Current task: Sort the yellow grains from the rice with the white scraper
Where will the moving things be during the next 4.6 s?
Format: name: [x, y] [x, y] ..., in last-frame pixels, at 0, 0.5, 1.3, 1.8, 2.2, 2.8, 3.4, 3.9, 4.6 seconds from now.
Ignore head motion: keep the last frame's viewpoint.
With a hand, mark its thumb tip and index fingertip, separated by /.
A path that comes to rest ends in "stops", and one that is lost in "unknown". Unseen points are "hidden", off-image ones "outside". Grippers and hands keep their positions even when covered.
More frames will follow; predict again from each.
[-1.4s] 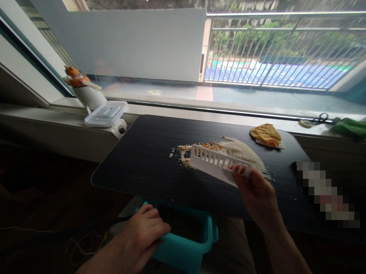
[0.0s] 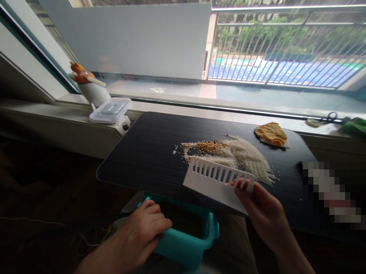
white slotted scraper: [218, 183] [219, 161] [219, 163] [221, 164] [216, 159] [212, 159] [172, 168] [232, 162] [227, 162]
teal plastic container: [180, 230] [181, 230] [180, 229] [179, 228] [180, 232] [176, 230] [154, 223] [178, 230] [184, 230]
pile of rice and yellow grains: [227, 154] [229, 147] [228, 146] [228, 147] [229, 145] [227, 145] [221, 156] [220, 151] [226, 146]
left hand: [156, 231]/[170, 237] [156, 231]/[172, 234] [157, 228]/[170, 235] [158, 228]/[168, 237] [156, 235]/[165, 247] [153, 232]/[165, 239] [126, 233]/[145, 232] [151, 235]/[164, 244] [158, 233]/[170, 242]
right hand: [236, 190]/[233, 184] [232, 170]/[230, 166] [233, 169]/[231, 166] [237, 174]/[234, 171] [230, 165]/[227, 162] [225, 165]/[223, 162] [188, 170]/[186, 171] [245, 168]/[245, 165] [240, 168]/[239, 164]

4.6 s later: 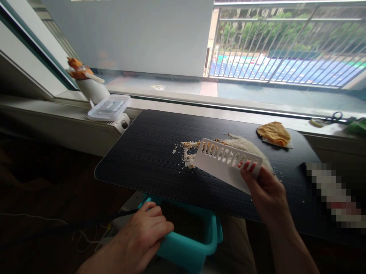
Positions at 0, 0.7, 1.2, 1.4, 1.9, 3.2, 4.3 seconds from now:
white slotted scraper: [228, 163] [229, 167] [207, 173] [198, 191] [238, 162] [238, 162] [243, 185]
pile of rice and yellow grains: [228, 146] [228, 147] [228, 153] stops
right hand: [242, 169]/[241, 165] [244, 174]/[242, 169] [226, 180]/[221, 177] [219, 194]/[212, 190] [251, 167]/[250, 165] [254, 167]/[253, 164] [265, 193]/[261, 186]

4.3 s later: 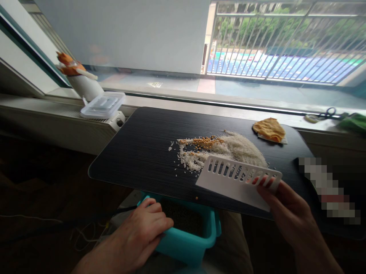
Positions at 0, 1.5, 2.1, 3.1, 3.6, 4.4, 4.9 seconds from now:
white slotted scraper: [238, 180] [230, 160] [225, 158] [226, 166] [226, 167] [206, 177] [219, 150]
pile of rice and yellow grains: [222, 151] [220, 149] [221, 149] [221, 144] [222, 143] [221, 150] [221, 152]
left hand: [157, 230]/[171, 239] [156, 229]/[167, 239] [155, 229]/[167, 238] [154, 227]/[168, 234] [154, 228]/[166, 236] stops
right hand: [259, 187]/[255, 181] [246, 161]/[245, 157] [242, 159]/[241, 155] [245, 169]/[243, 163] [244, 168]/[242, 163] [226, 175]/[222, 172] [233, 150]/[232, 147]

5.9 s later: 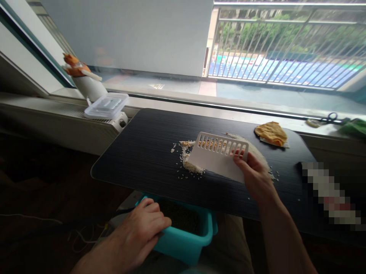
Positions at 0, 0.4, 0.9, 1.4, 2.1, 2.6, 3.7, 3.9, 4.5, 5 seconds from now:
white slotted scraper: [218, 155] [215, 153] [213, 157] [197, 165] [225, 150] [218, 155] [208, 154] [212, 156] [209, 182] [197, 176]
teal plastic container: [178, 228] [177, 227] [175, 226] [170, 225] [171, 225] [172, 226] [169, 224] [169, 224] [170, 225] [172, 225]
left hand: [155, 230]/[166, 239] [155, 228]/[167, 236] [154, 228]/[165, 236] [150, 229]/[160, 238] [149, 228]/[163, 234] stops
right hand: [234, 155]/[232, 152] [230, 153]/[228, 150] [230, 155]/[228, 152] [212, 165]/[209, 163] [239, 149]/[238, 146] [233, 153]/[232, 150] [224, 152]/[222, 149] [228, 154]/[226, 150] [229, 180]/[223, 176] [211, 188]/[208, 179]

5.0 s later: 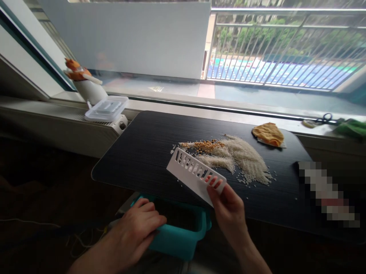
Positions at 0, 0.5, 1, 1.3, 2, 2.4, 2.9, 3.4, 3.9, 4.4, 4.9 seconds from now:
white slotted scraper: [196, 176] [249, 168] [223, 158] [223, 160] [232, 169] [232, 173] [224, 165] [227, 166] [225, 164] [205, 172] [213, 186]
teal plastic container: [172, 225] [176, 227] [178, 226] [178, 226] [179, 227] [179, 226] [179, 227] [178, 226] [176, 225] [171, 224] [171, 224]
pile of rice and yellow grains: [224, 155] [221, 151] [229, 149] [228, 149] [225, 148] [225, 150] [225, 147] [225, 147] [225, 146] [224, 153] [224, 155]
left hand: [150, 227]/[163, 232] [155, 228]/[169, 234] [155, 227]/[170, 233] [155, 226]/[168, 235] [160, 226]/[168, 237] [159, 227]/[171, 233] [159, 227]/[171, 234] [159, 226]/[173, 231] [158, 226]/[167, 235] [154, 225]/[164, 231] [154, 224]/[164, 230]
right hand: [210, 188]/[207, 179] [257, 179]/[259, 176] [234, 168]/[232, 167] [237, 171]/[236, 169] [247, 177]/[245, 174] [249, 181]/[247, 177] [240, 170]/[238, 167] [242, 170]/[241, 167] [240, 167]/[238, 164] [222, 175]/[218, 172] [235, 189]/[230, 186]

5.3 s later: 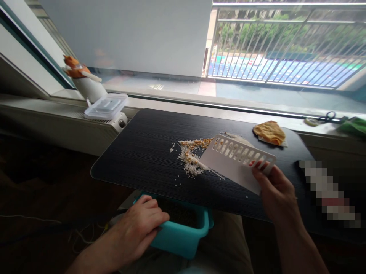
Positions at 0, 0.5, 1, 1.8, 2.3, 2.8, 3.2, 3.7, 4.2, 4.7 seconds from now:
white slotted scraper: [237, 162] [230, 160] [222, 164] [224, 156] [219, 156] [180, 177] [206, 181] [246, 160] [240, 152] [240, 158]
teal plastic container: [174, 223] [175, 222] [175, 222] [175, 223] [174, 223] [160, 221] [167, 223] [179, 224] stops
pile of rice and yellow grains: [220, 152] [221, 152] [224, 146] [222, 154] stops
left hand: [154, 224]/[166, 232] [156, 223]/[169, 229] [156, 224]/[166, 232] [157, 223]/[167, 230] [155, 224]/[166, 231] [139, 226]/[152, 230] [147, 225]/[159, 231] [159, 224]/[172, 231] [161, 223]/[169, 233] [162, 223]/[168, 236]
right hand: [253, 166]/[252, 164] [245, 164]/[244, 161] [239, 166]/[237, 162] [239, 158]/[237, 155] [235, 158]/[233, 156] [198, 174]/[195, 175] [218, 197]/[216, 187] [258, 172]/[257, 169] [251, 159]/[249, 159] [254, 166]/[252, 165]

